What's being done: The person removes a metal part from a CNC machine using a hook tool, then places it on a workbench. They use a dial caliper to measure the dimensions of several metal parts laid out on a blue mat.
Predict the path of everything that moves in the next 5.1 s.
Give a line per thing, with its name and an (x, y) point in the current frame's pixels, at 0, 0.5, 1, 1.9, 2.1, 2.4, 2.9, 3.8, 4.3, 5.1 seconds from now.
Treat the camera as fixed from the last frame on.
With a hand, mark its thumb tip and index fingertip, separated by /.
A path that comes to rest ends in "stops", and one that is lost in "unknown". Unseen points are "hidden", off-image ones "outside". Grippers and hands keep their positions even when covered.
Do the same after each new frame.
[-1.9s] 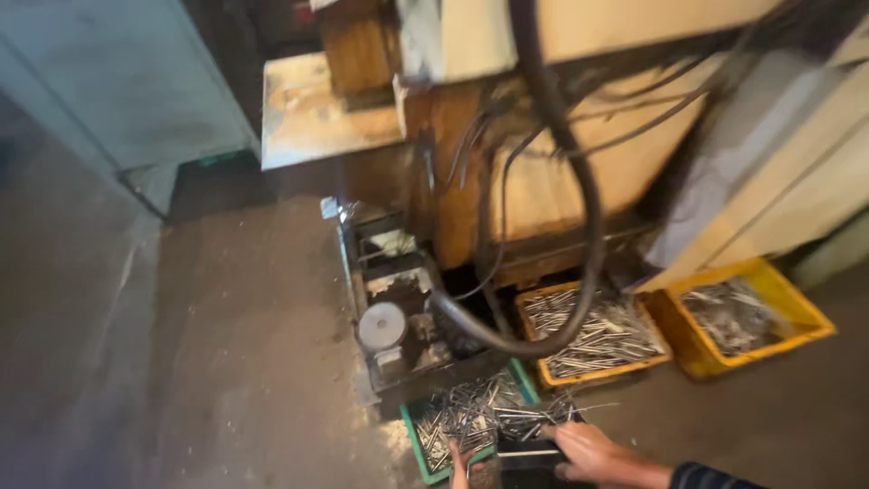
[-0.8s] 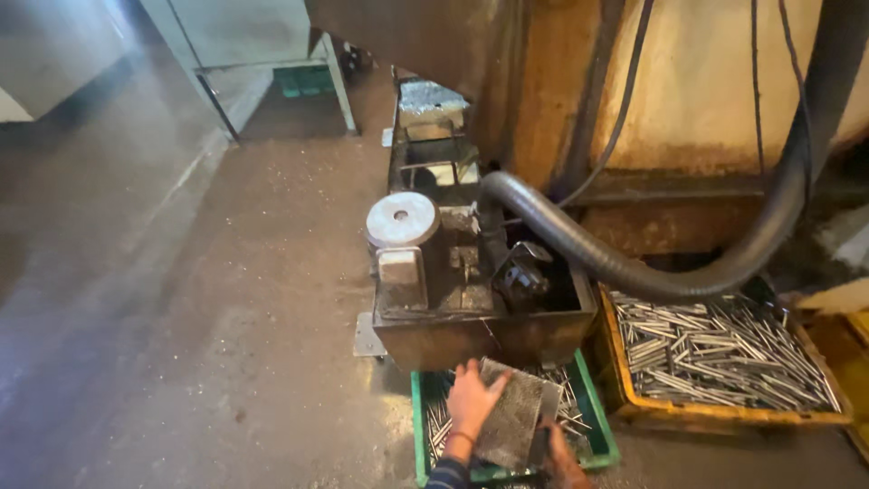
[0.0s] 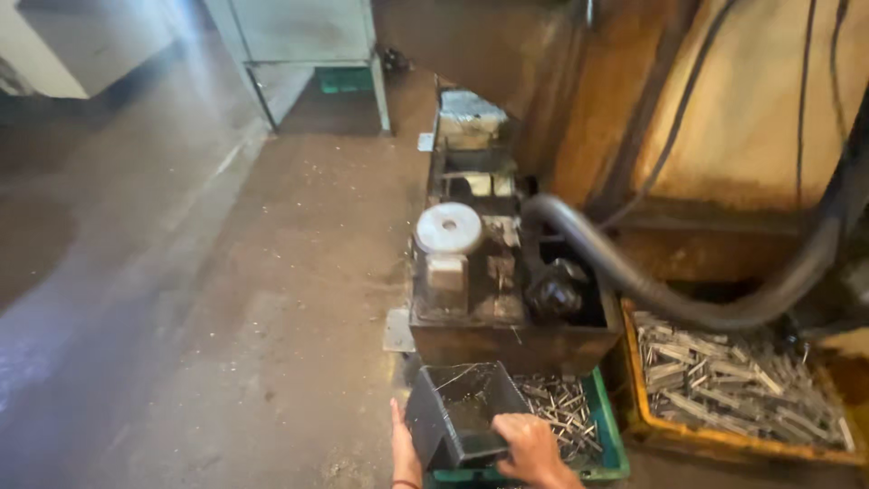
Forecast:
perforated metal basket: (464, 414) (526, 240) hidden hidden hidden hidden hidden hidden hidden hidden
left hand: (388, 394)/(414, 397) (338, 377)/(395, 369) outside unknown
right hand: (499, 455)/(499, 428) (659, 346)/(695, 304) unknown

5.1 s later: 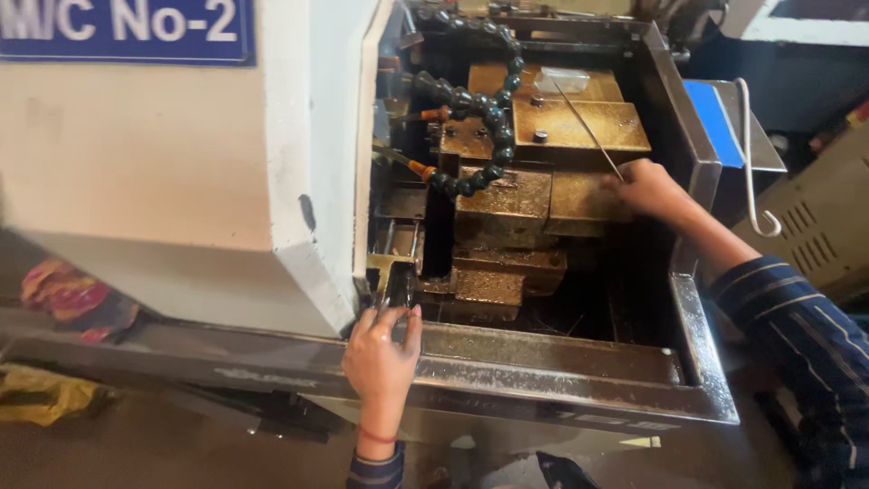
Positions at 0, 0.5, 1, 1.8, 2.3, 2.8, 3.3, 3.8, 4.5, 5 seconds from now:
long wire-handled scoop: (587, 129) (647, 136) (474, 280) (421, 233) (400, 216) (388, 218) (386, 216) (386, 216) (381, 218) (384, 212)
left hand: (416, 308)/(406, 314) (408, 304)/(398, 308) (411, 298)/(399, 306) (406, 296)/(396, 304) (404, 298)/(391, 305) (405, 304)/(392, 307) (407, 303)/(393, 308) (408, 300)/(396, 307) (413, 295)/(402, 299) (414, 292)/(406, 301)
right hand: (604, 174)/(615, 182) (722, 234)/(682, 241) (537, 315)/(512, 328) (423, 253)/(423, 261) (402, 253)/(411, 269) (384, 256)/(398, 273) (388, 256)/(403, 271) (390, 253)/(399, 269) (380, 246)/(390, 260) (390, 242)/(397, 255)

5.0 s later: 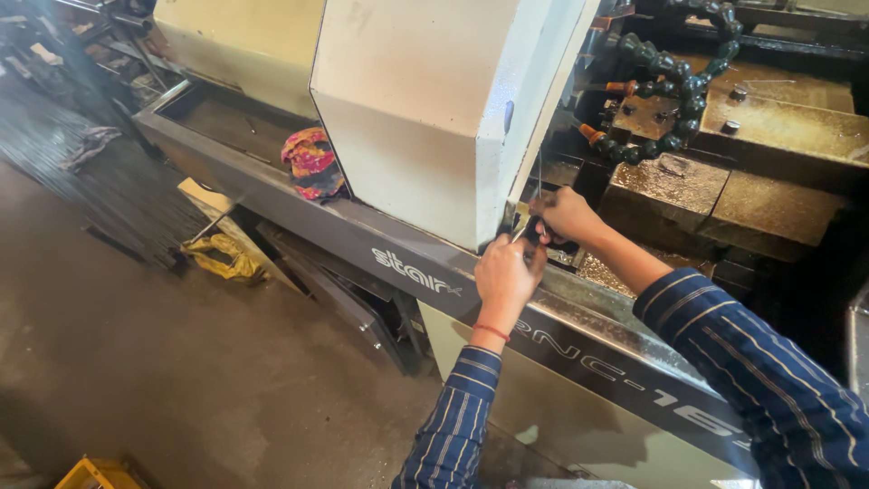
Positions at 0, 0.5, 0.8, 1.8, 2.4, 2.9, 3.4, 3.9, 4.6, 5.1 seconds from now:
long wire-handled scoop: (539, 170) (547, 182) (569, 180) (707, 307) (828, 146) hidden hidden hidden hidden hidden
small steel pin: hidden hidden hidden hidden (579, 274) outside outside outside hidden hidden
left hand: (542, 249)/(532, 255) (543, 248)/(528, 254) (541, 245)/(526, 253) (541, 217)/(541, 216) (595, 279)/(574, 275) (605, 282)/(614, 296) outside unknown
right hand: (531, 204)/(533, 218) (549, 193)/(539, 206) (591, 195)/(584, 207) (756, 422)/(748, 434) (832, 177)/(809, 184) outside outside outside unknown

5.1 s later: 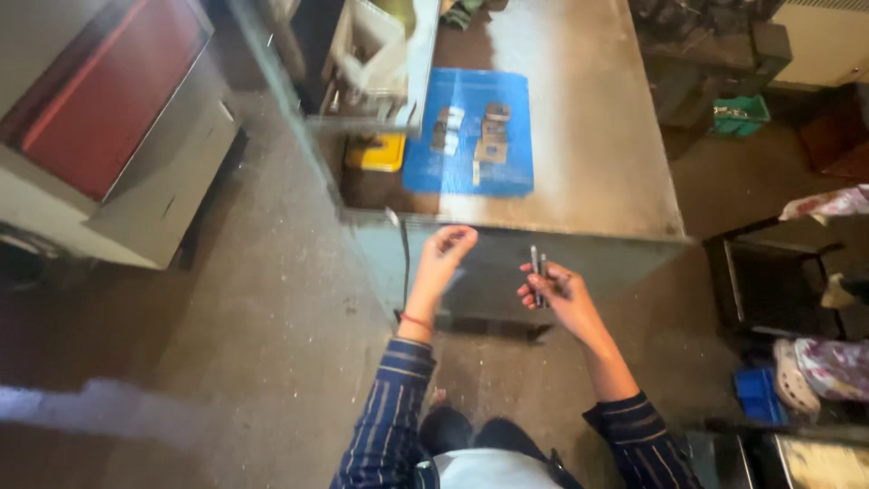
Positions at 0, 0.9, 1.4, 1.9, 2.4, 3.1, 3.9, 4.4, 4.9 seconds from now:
small steel pin: (535, 274) (527, 184) (513, 168) (522, 183) (525, 193) (518, 144) stops
small steel pin: (543, 278) (523, 189) (521, 174) (530, 189) (533, 199) (506, 184) (529, 168) (514, 199) (506, 157)
keyhole-slot metal gauge: (451, 115) (462, 118) (497, 133) (503, 141) (474, 150) (498, 156) (441, 133) (446, 119) (446, 119)
U-slot metal gauge: (447, 129) (447, 129) (447, 129) (447, 129) (447, 129) (447, 129) (447, 129) (472, 134) (501, 153)
left hand: (472, 240)/(471, 236) (468, 143)/(458, 143) (496, 146)/(495, 171) (518, 157)/(513, 177) (477, 152)/(474, 171) (510, 159)/(510, 179) (447, 135)/(431, 139) (481, 148)/(472, 153) (500, 154)/(500, 169)
right hand: (533, 278)/(524, 273) (525, 199)/(522, 186) (506, 180)/(502, 179) (513, 193)/(509, 198) (515, 203)/(507, 201) (505, 183)/(503, 194) (521, 174)/(520, 168) (523, 207)/(519, 200) (511, 161)/(508, 153)

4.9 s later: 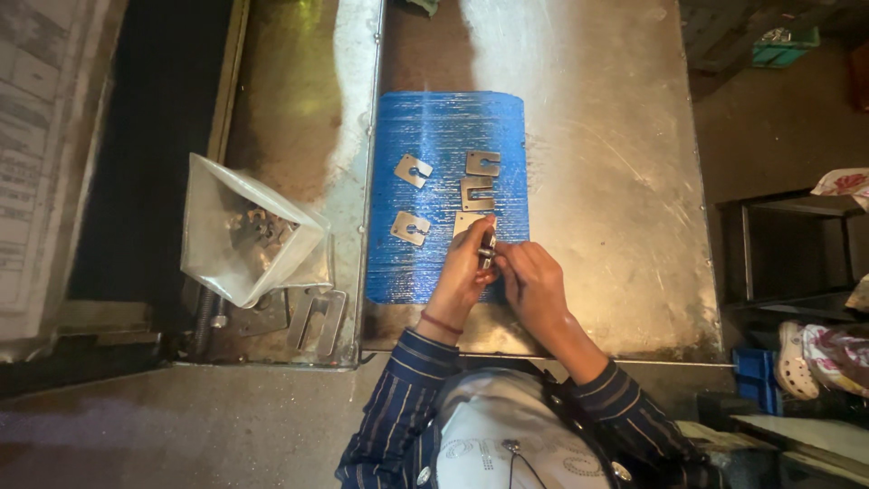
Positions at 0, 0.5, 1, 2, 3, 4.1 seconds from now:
small steel pin: (509, 249) (509, 249) (502, 251) (491, 253) (509, 275) (488, 260)
small steel pin: (494, 254) (495, 280) (532, 285) (495, 306) stops
U-slot metal gauge: (486, 253) (486, 275) (519, 277) (458, 251) (473, 229) (408, 196)
keyhole-slot metal gauge: (410, 228) (410, 228) (410, 228) (410, 228) (410, 228) (465, 250)
left hand: (487, 218)/(487, 236) (501, 242)/(501, 262) (524, 240)/(519, 258) (451, 222)/(455, 239) (477, 208)/(482, 224) (451, 217)/(471, 238)
right hand: (500, 255)/(496, 244) (494, 274)/(491, 287) (517, 302)/(517, 283) (507, 253)/(509, 248) (527, 263)/(515, 284) (494, 264)/(489, 256)

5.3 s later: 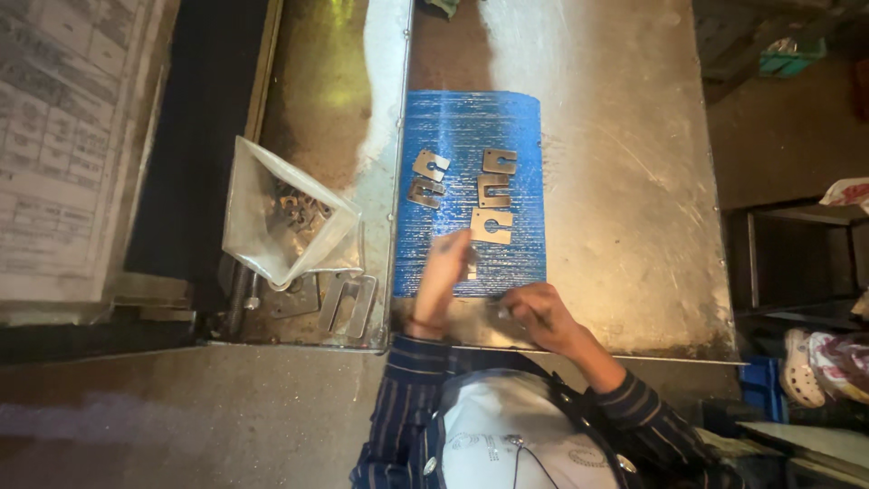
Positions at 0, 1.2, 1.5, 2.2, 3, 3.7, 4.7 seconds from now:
small steel pin: (505, 307) (488, 278) (480, 294) (501, 299) (487, 282) (488, 287) (492, 271)
keyhole-slot metal gauge: (466, 251) (475, 270) (470, 285) (490, 286) (475, 273) (478, 269) (422, 258)
left hand: (472, 230)/(469, 253) (478, 241)/(478, 259) (477, 259)/(475, 279) (497, 249)/(494, 274) (471, 240)/(480, 257) (477, 235)/(480, 260) (410, 226)/(423, 230)
right hand: (507, 309)/(503, 309) (495, 279)/(492, 277) (482, 297)/(491, 317) (481, 310)/(485, 302) (490, 286)/(485, 276) (491, 295)/(488, 284) (499, 277)/(496, 276)

